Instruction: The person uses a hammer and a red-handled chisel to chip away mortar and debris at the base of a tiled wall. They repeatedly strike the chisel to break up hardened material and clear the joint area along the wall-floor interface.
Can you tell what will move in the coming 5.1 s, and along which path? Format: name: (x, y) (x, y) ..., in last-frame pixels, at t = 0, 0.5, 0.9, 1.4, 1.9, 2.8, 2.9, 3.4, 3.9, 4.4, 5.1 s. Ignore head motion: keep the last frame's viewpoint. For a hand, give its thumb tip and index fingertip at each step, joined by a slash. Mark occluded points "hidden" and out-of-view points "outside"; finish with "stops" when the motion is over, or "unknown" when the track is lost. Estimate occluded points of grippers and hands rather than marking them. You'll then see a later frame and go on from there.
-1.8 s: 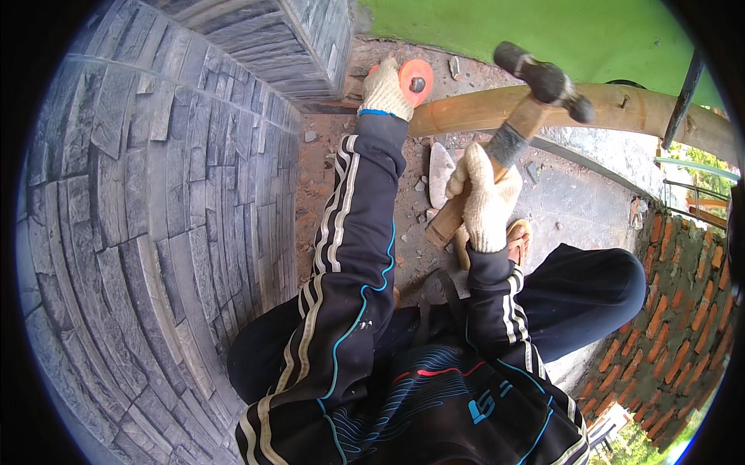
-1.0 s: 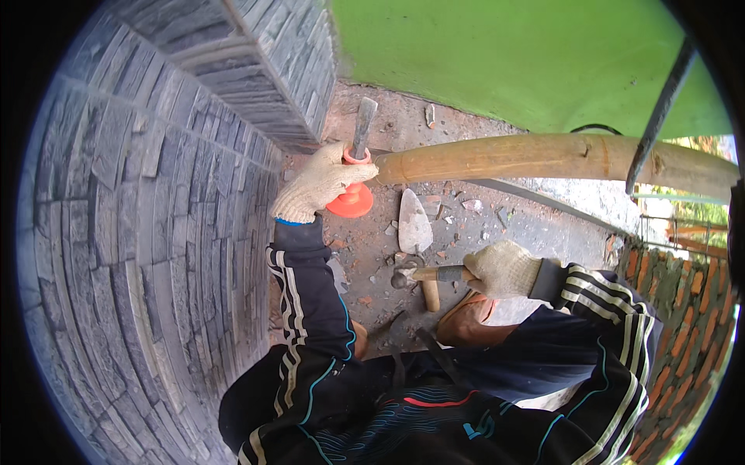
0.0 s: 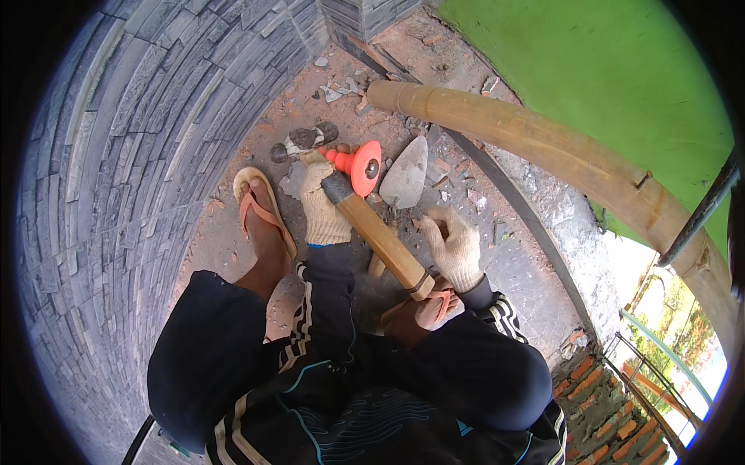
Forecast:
wooden-handled ball-peen hammer: (339, 189) (320, 236) (356, 276) (139, 378) (123, 343) (135, 346) (138, 342) (135, 341) (141, 342) (144, 343) (146, 336)
red-handled chisel with hand guard: (341, 160) (314, 189) (367, 218) (104, 331) (113, 297) (123, 296) (127, 292) (123, 293) (130, 290) (135, 292) (140, 284)
pointed trowel with wooden handle: (400, 189) (400, 189) (401, 189) (539, 178) (476, 172) (470, 37) (479, 42) (464, 134) (478, 138) (463, 136) (494, 81)
left hand: (329, 161)/(328, 149) (306, 225)/(305, 155) (360, 265)/(357, 161) (133, 398)/(86, 285) (112, 360)/(98, 257) (119, 372)/(107, 253) (120, 368)/(109, 248) (110, 350)/(109, 253) (112, 347)/(112, 250) (116, 348)/(117, 248) (115, 338)/(118, 242)
right hand: (416, 232)/(423, 228) (397, 241)/(412, 231) (402, 233)/(416, 213) (549, 192)/(555, 169) (531, 215)/(529, 191) (514, 92)/(514, 73) (512, 93)/(511, 73) (490, 152)/(493, 130) (503, 158)/(505, 130) (499, 152)/(503, 126) (521, 126)/(518, 104)

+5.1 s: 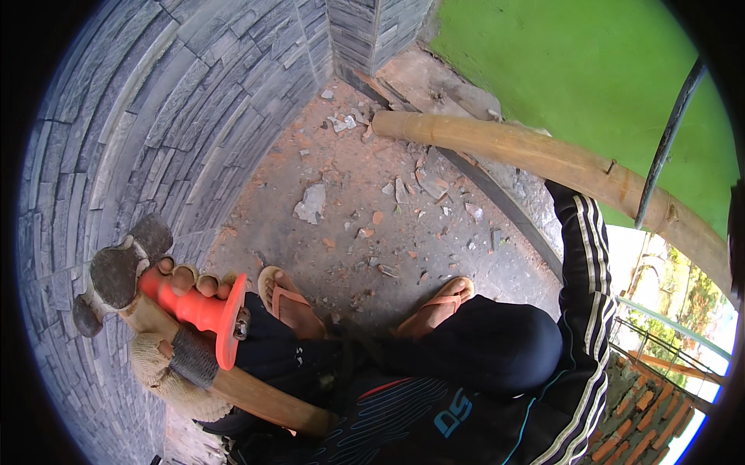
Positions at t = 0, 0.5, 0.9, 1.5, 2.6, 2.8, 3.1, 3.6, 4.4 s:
wooden-handled ball-peen hammer: (194, 357) (179, 344) (174, 340) (184, 316) (339, 267) (381, 280) (488, 296) (573, 298) (529, 411)
red-handled chisel with hand guard: (186, 302) (170, 292) (166, 286) (194, 265) (371, 241) (399, 264) (494, 287) (591, 276) (590, 322)
pointed trowel with wooden handle: (482, 106) (497, 172) (517, 182) (551, 183) (512, 292) (520, 320) (527, 366) (531, 375) (531, 375)
left hand: (159, 362)/(157, 260) (151, 334)/(159, 253) (143, 332)/(153, 254) (142, 293)/(164, 226) (354, 215)/(358, 212) (401, 241)/(396, 236) (502, 273)/(496, 273) (594, 284)/(590, 269) (601, 326)/(590, 313)
right hand: (506, 142)/(501, 123) (511, 194)/(511, 174) (519, 229)/(527, 209) (546, 226)/(553, 207) (513, 328)/(518, 318) (520, 353)/(525, 347) (524, 380)/(529, 378) (557, 330)/(552, 304) (525, 393)/(526, 394)

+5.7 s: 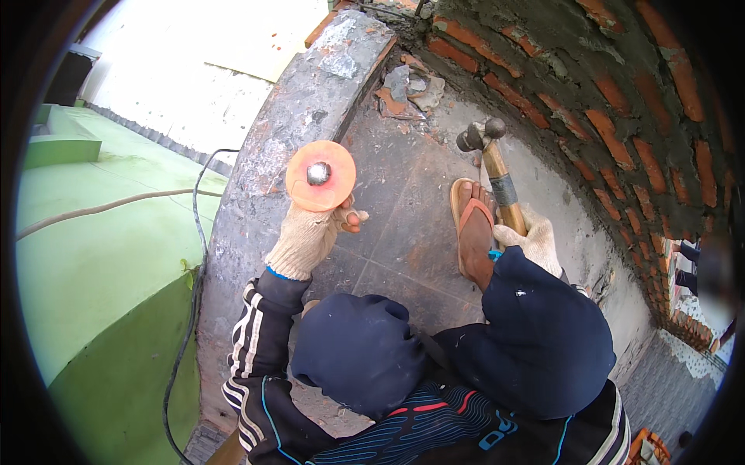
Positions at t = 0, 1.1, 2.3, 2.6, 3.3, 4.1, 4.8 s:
wooden-handled ball-peen hammer: (504, 189) (456, 180) (585, 106) (528, 96) (529, 73) (566, 105) (545, 117)
red-handled chisel with hand guard: (326, 188) (353, 37) (413, 59) (414, 50) (399, 43) (438, 100) (432, 68)
left hand: (330, 190)/(339, 185) (369, 36)/(353, 22) (443, 59)/(428, 39) (442, 41)/(425, 27) (427, 31)/(409, 22) (454, 95)/(443, 79) (455, 74)/(446, 47)
right hand: (499, 230)/(499, 217) (468, 204)/(462, 186) (556, 124)/(550, 98) (510, 123)/(510, 109) (513, 106)/(511, 100) (531, 127)/(534, 122) (523, 144)/(521, 135)

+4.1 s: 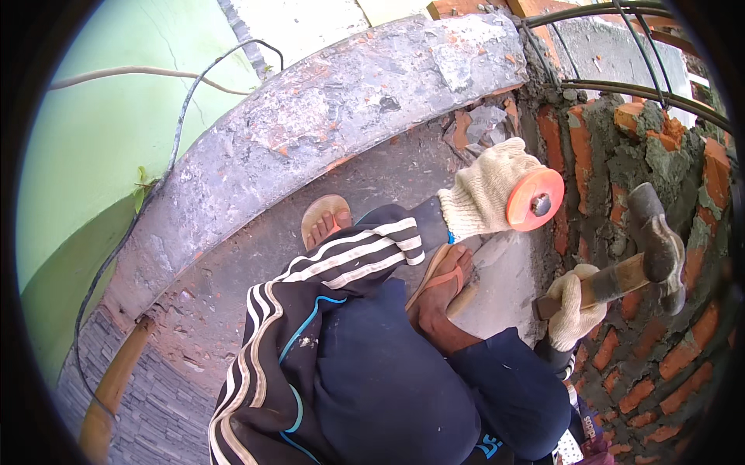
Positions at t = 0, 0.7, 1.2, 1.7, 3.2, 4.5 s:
wooden-handled ball-peen hammer: (600, 286) (576, 272) (598, 276) (630, 293) (590, 269) (477, 240)
red-handled chisel with hand guard: (514, 185) (540, 159) (542, 130) (538, 129) (526, 210) (498, 159)
left hand: (531, 193)/(536, 173) (551, 181)/(569, 157) (557, 148)/(569, 125) (555, 148)/(565, 121) (535, 234)/(551, 212) (500, 181)/(526, 166)
right hand: (562, 276)/(565, 269) (543, 279)/(546, 264) (562, 282)/(568, 265) (594, 293)/(604, 267) (557, 277)/(556, 271) (463, 270)/(464, 259)

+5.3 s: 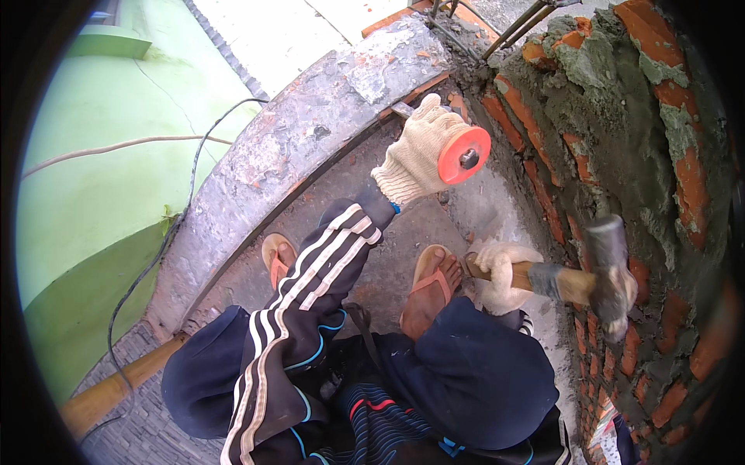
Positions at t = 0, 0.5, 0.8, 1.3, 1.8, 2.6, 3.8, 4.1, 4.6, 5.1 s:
wooden-handled ball-peen hammer: (544, 279) (604, 366) (508, 256) (621, 365) (594, 325) (546, 289) (548, 282) (548, 269) (500, 244) (499, 232)
left hand: (466, 158)/(472, 141) (466, 154)/(470, 131) (470, 153)/(474, 131) (465, 146)/(468, 125) (469, 152)/(472, 130) (476, 149)/(476, 128) (474, 149)/(476, 127) (470, 150)/(472, 124) (476, 148)/(481, 124) (476, 151)/(476, 128)
right hand: (502, 259)/(500, 257) (560, 302)/(554, 304) (479, 251)/(487, 249) (583, 324)/(581, 321) (542, 289)/(539, 291) (500, 260)/(504, 260) (506, 254)/(512, 251) (503, 259)/(508, 258) (481, 247)/(487, 245) (476, 237)/(479, 239)

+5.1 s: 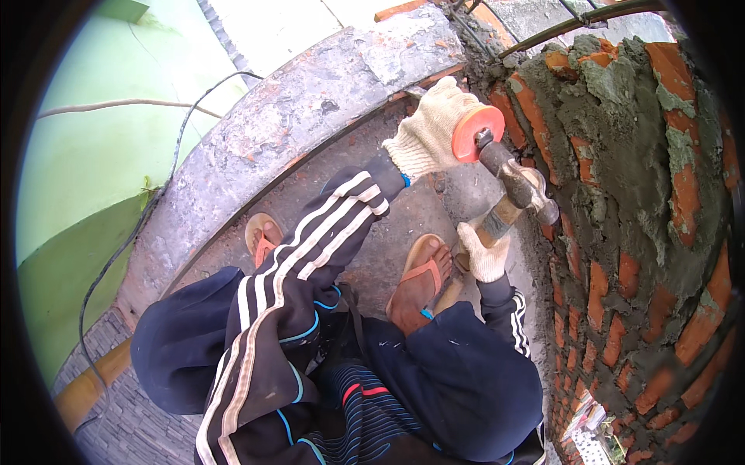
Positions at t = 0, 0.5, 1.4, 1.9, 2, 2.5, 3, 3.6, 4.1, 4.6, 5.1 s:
wooden-handled ball-peen hammer: (494, 226) (584, 320) (501, 230) (492, 243) (477, 245) (462, 254) (563, 299) (607, 362) (571, 255) (485, 259) (609, 323)
red-handled chisel with hand guard: (459, 122) (457, 120) (426, 129) (458, 158) (453, 156) (480, 118) (467, 118) (471, 109) (463, 126) (459, 128) (441, 119)
left hand: (480, 145)/(484, 122) (470, 138)/(475, 114) (460, 149)/(458, 129) (469, 173)/(481, 152) (466, 169)/(479, 153) (493, 135)/(503, 117) (487, 134)/(490, 116) (497, 126)/(497, 102) (483, 137)/(482, 118) (481, 143)/(483, 119) (472, 136)/(473, 113)
right hand: (471, 229)/(473, 232) (538, 269)/(536, 270) (473, 241)/(478, 243) (470, 265)/(473, 266) (458, 272)/(461, 271) (442, 280)/(446, 276) (517, 277)/(520, 270) (543, 284)/(548, 280) (520, 235)/(524, 237) (457, 273)/(458, 274) (553, 297)/(554, 283)

